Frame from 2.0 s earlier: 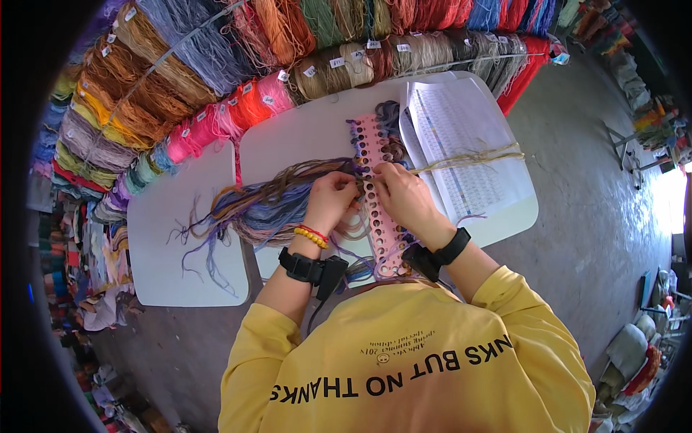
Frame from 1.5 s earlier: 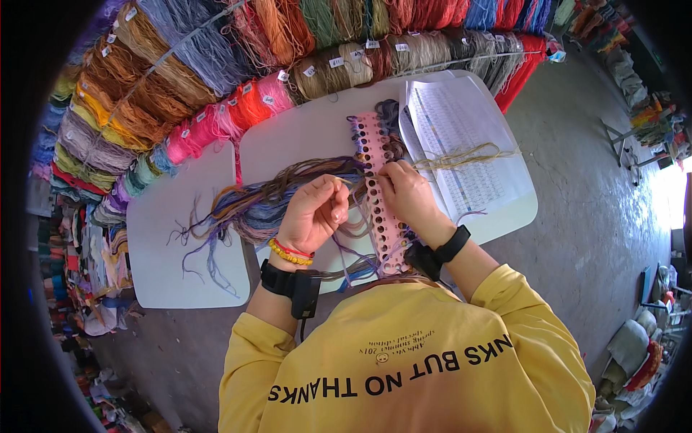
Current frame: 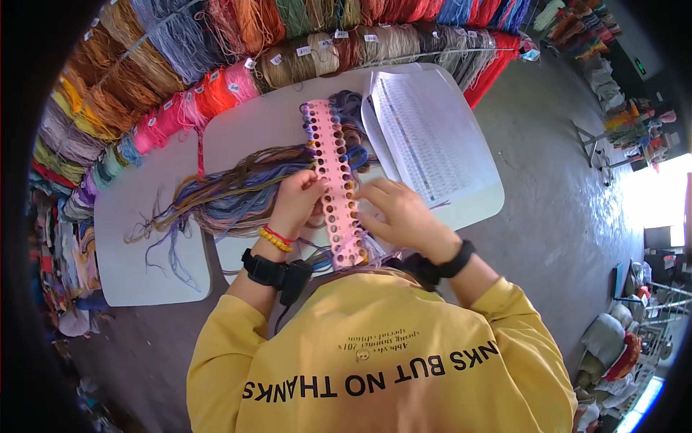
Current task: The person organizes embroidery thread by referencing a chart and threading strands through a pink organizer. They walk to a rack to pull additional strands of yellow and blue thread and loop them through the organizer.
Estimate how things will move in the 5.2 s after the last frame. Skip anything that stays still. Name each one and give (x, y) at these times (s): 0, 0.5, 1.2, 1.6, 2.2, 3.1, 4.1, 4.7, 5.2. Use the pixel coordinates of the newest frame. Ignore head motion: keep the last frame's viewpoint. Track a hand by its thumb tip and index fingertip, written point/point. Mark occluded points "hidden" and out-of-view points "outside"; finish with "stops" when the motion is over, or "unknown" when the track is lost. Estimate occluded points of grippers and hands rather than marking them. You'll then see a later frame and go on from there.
left hand: (325, 183)/(327, 186) (315, 182)/(318, 177) (309, 172)/(311, 177) stops
right hand: (367, 217)/(361, 199) (464, 209)/(452, 191) (462, 208)/(446, 194) (463, 206)/(446, 193) (461, 206)/(445, 191) (455, 211)/(437, 194) (458, 214)/(441, 197) stops

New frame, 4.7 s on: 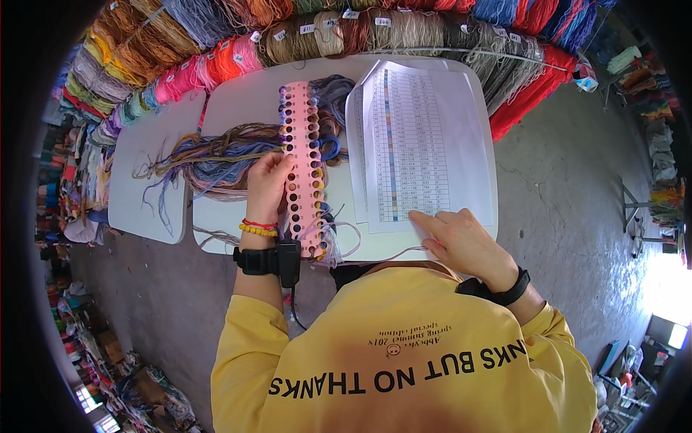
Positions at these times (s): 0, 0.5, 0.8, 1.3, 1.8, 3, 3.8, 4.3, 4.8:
right hand: (431, 243)/(418, 216) (434, 242)/(423, 219) (450, 228)/(447, 208) (479, 199)/(498, 169) stops

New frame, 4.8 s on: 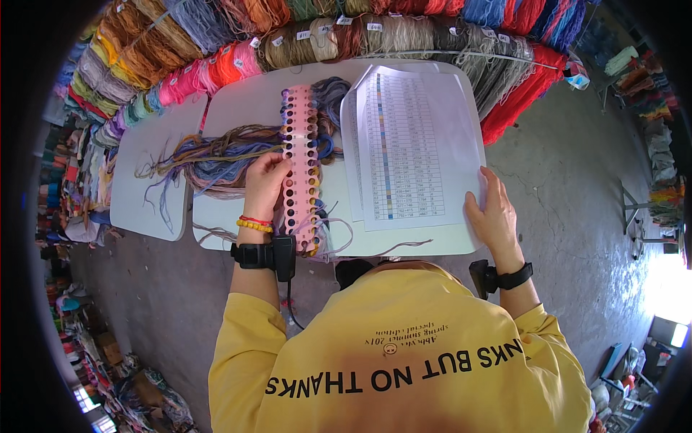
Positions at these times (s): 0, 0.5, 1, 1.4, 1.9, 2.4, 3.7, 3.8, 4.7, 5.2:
left hand: (289, 161)/(288, 160) (288, 162)/(288, 161) (288, 162)/(288, 161) (270, 176)/(268, 166) (282, 205)/(289, 204) (319, 205)/(322, 199) (381, 222)/(383, 206) (383, 222)/(386, 211) (386, 230)/(397, 214) (393, 222)/(396, 213)

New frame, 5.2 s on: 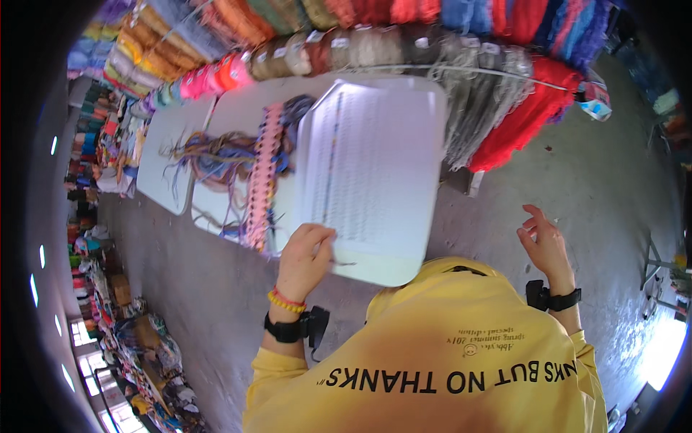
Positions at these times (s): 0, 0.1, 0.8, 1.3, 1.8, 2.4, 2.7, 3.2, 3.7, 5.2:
left hand: (325, 240)/(330, 233) (346, 233)/(351, 223) (625, 153)/(623, 151) (608, 67)/(607, 67) (567, 20)/(561, 18) (577, 36)/(572, 35) (595, 44)/(590, 43) (592, 31)/(588, 34) (573, 32)/(569, 35) (583, 25)/(581, 28)
right hand: (522, 234)/(527, 210) (535, 230)/(540, 207) (636, 191)/(634, 181) (635, 115)/(632, 110) (565, 12)/(560, 11) outside unknown

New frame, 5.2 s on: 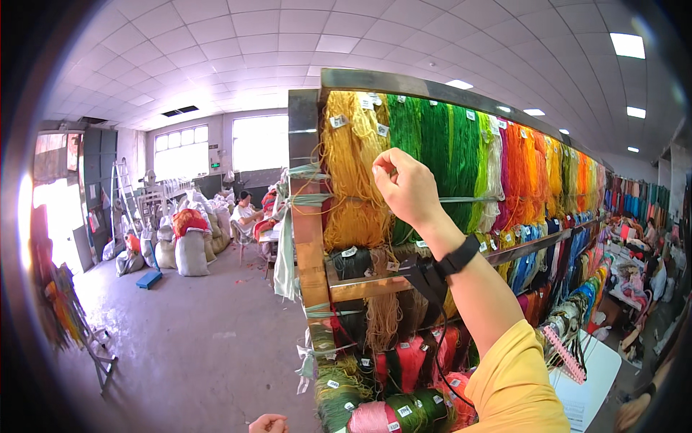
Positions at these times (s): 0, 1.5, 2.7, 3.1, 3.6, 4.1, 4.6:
pale yellow thread strands: hidden (391, 155) (385, 163) (380, 177) (363, 253) (385, 346) outside
left hand: (282, 423)/(286, 420) (270, 342)/(275, 340) (369, 168)/(372, 175) (366, 165)/(365, 169) (354, 136)/(364, 137) (394, 404)/(411, 415) outside
right hand: (379, 170)/(380, 170) (395, 166)/(393, 175) (395, 169)/(391, 179) (386, 183)/(383, 189) (340, 305)/(344, 306) outside unknown

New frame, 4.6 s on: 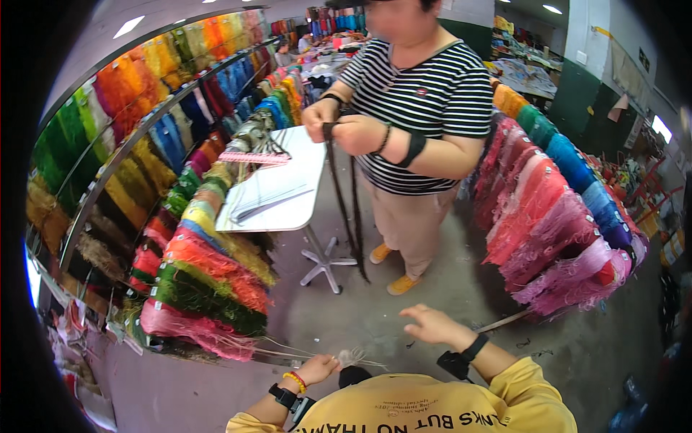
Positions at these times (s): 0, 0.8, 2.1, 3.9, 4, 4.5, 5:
left hand: (337, 360)/(336, 369) (375, 296)/(376, 304) (390, 256)/(391, 261) (376, 214)/(381, 217) (376, 213)/(381, 216) (371, 178)/(373, 181) (337, 159)/(340, 163)
right hand: (405, 329)/(402, 315) (488, 179)/(485, 179) (405, 125)/(403, 128) (441, 113)/(440, 114) (436, 111)/(435, 112) (378, 84)/(377, 85) (296, 33)/(294, 34)

